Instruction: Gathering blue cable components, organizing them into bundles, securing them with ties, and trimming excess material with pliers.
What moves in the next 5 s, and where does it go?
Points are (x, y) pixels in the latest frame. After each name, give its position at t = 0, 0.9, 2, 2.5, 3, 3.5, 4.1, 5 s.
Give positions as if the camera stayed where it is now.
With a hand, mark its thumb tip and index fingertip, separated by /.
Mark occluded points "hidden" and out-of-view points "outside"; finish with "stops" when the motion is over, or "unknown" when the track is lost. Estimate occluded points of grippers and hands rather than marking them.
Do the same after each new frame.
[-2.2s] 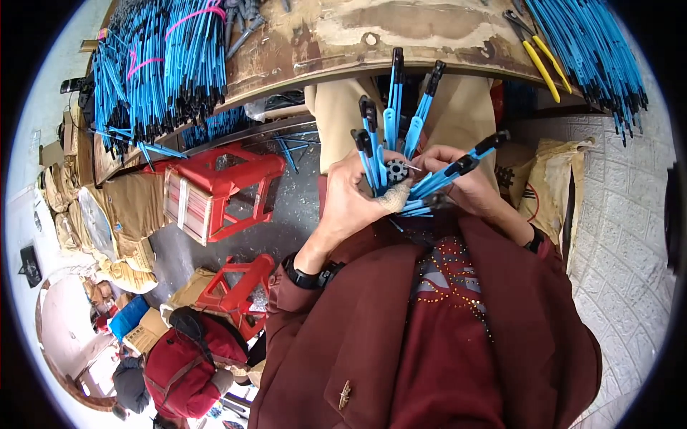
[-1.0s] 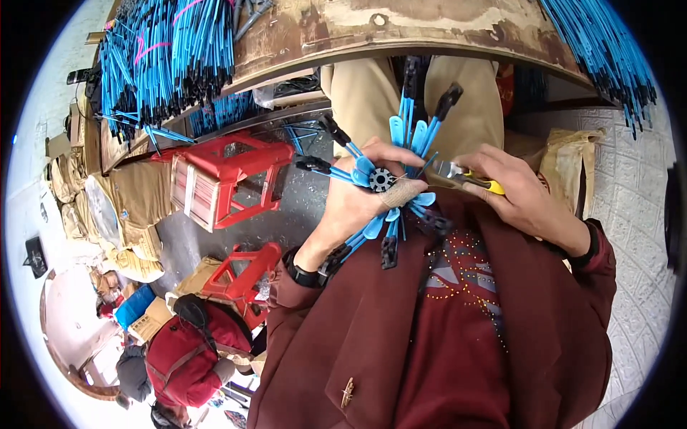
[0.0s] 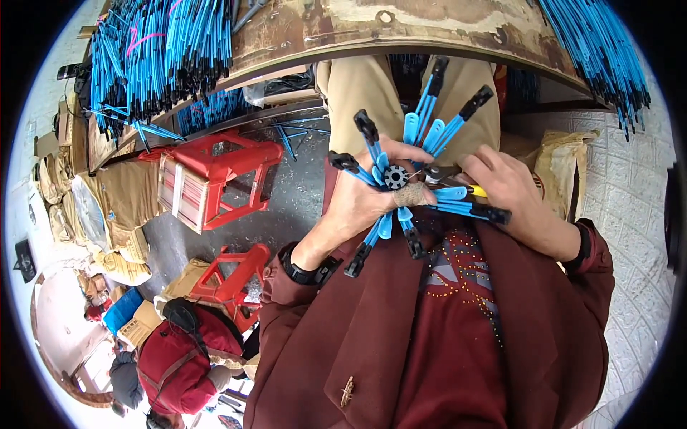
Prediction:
blue rib assembly with gray hub: (395, 177) (392, 179) (383, 144) (380, 158) (381, 155) (392, 151) (219, 45) hidden
yellow-handled pliers: (459, 184) (457, 180) (457, 156) (454, 178) (450, 176) (461, 166) (496, 19) (527, 24)
left hand: (436, 206)/(428, 164) (424, 214)/(426, 161) (412, 167)/(410, 129) (405, 179)/(406, 138) (406, 182)/(406, 142) (416, 180)/(409, 149) (166, 9)/(213, 7) unknown
right hand: (474, 188)/(464, 161) (482, 179)/(462, 140) (472, 186)/(467, 151) (465, 207)/(455, 183) (453, 163)/(474, 195) (468, 166)/(492, 188) (494, 40)/(503, 26) (525, 21)/(533, 13)

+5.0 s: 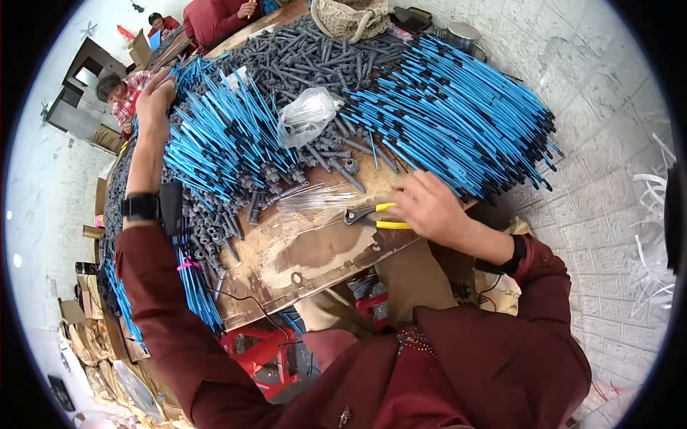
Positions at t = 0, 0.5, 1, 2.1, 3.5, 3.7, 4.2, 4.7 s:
bundle of blue ribs with black tips: hidden hidden hidden (357, 247) (379, 261) (385, 257) (396, 269) (363, 262)
blue rib with black joints: hidden hidden hidden hidden (482, 73) (526, 73) (477, 244) hidden
left hand: (174, 83)/(172, 74) (321, 330)/(332, 324) (318, 328)/(329, 322) (336, 226)/(340, 215) (358, 220)/(367, 203) (367, 214)/(373, 195) (409, 236)/(411, 216) (349, 231)/(350, 220)
right hand: (393, 209)/(396, 195) (404, 108)/(405, 100) (430, 87)/(431, 80) (410, 103)/(418, 94) (473, 91)/(478, 83) (527, 87)/(530, 78) (472, 234)/(470, 219) (416, 130)/(423, 127)

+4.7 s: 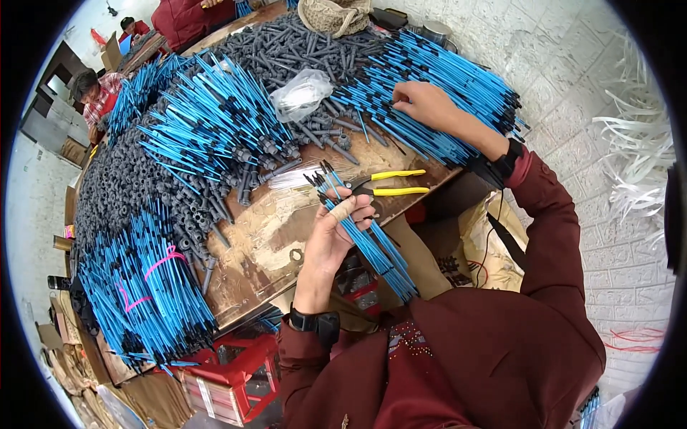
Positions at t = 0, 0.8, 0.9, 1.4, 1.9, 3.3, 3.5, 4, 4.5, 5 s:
bundle of blue ribs with black tips: (361, 230) (364, 235) (360, 236) (354, 233) (365, 232) (359, 233) (356, 245) (352, 251) (344, 239) (344, 247)
blue rib with black joints: hidden (516, 93) (528, 100) (380, 221) hidden hidden hidden hidden hidden hidden
blue rib with black joints: hidden hidden hidden hidden (430, 68) (399, 205) (380, 225) hidden hidden hidden
blue rib with black joints: hidden hidden hidden hidden hidden hidden hidden hidden (354, 45) (379, 41)
left hand: (344, 200)/(343, 190) (356, 195)/(357, 179) (351, 197)/(352, 179) (344, 199)/(344, 187) (348, 196)/(351, 187) (346, 191)/(343, 175) (306, 204)/(307, 194) (338, 216)/(339, 203) (327, 210)/(325, 197) (329, 209)/(325, 197)
right hand: (395, 108)/(399, 106) (512, 97)/(505, 93) (528, 99)/(521, 91) (392, 196)/(388, 194) (451, 86)/(459, 88) (434, 251)/(431, 239) (443, 209)/(438, 196) (408, 65)/(417, 59) (356, 55)/(353, 41) (376, 40)/(374, 28)

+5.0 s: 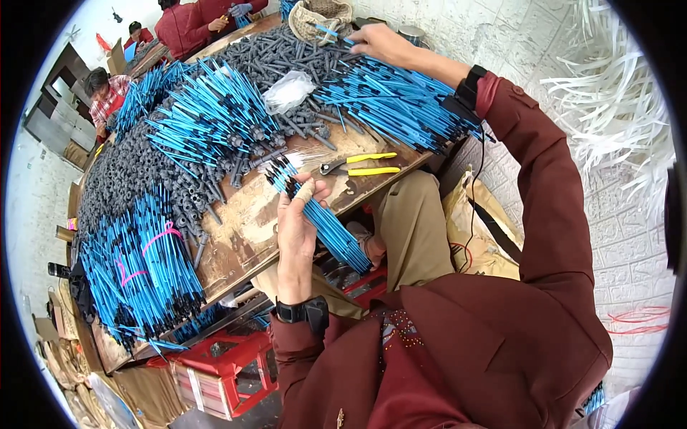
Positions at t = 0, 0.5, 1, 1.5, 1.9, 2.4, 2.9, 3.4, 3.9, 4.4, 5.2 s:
bundle of blue ribs with black tips: (320, 218) (336, 218) (357, 206) (318, 235) (301, 249) (333, 260) (312, 273) (306, 245) (319, 249) (347, 289) (346, 291)
blue rib with black joints: (354, 43) (385, 41) (438, 160) hidden hidden hidden hidden hidden hidden hidden hidden
blue rib with black joints: hidden hidden hidden hidden (405, 46) (414, 188) hidden hidden hidden hidden hidden
thin metal tie wire: hidden hidden hidden hidden hidden hidden hidden hidden (304, 170) (337, 255) (334, 256)
left hand: (306, 183)/(304, 173) (339, 181)/(340, 175) (365, 169)/(359, 155) (306, 205)/(307, 200) (291, 220)/(289, 208) (323, 219)/(316, 203) (307, 257)/(301, 247) (310, 230)/(313, 214) (318, 226)/(320, 207) (348, 270)/(355, 258) (345, 272)/(354, 261)
right hand: (351, 42)/(350, 32) (384, 43)/(383, 38) (415, 135)/(400, 127) (351, 77)/(365, 71) (401, 49)/(411, 49) (396, 165)/(400, 162) (324, 213)/(326, 207) (298, 179)/(295, 171) (315, 175)/(308, 168) (366, 255)/(340, 249) (363, 255)/(341, 251)

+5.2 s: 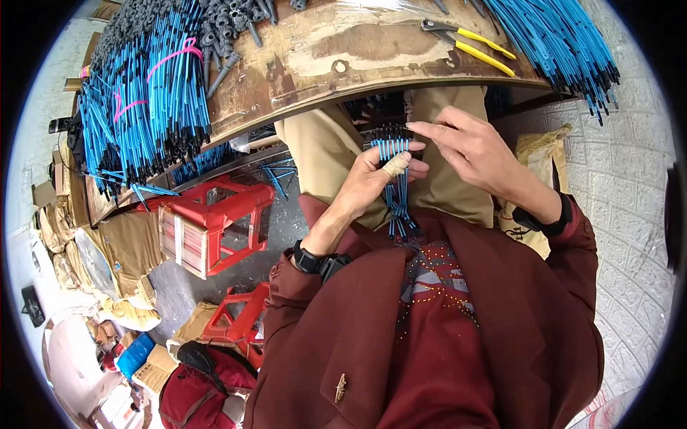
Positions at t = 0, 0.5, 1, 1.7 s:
bundle of blue ribs with black tips: (395, 177) (400, 184) (399, 186) (396, 132)
left hand: (406, 154)/(419, 146) (412, 163)/(426, 156) (414, 164)/(425, 157) (411, 108)/(419, 97)
right hand: (442, 144)/(418, 126) (448, 142)/(426, 128) (434, 144)/(420, 130) (398, 19)/(389, 7)

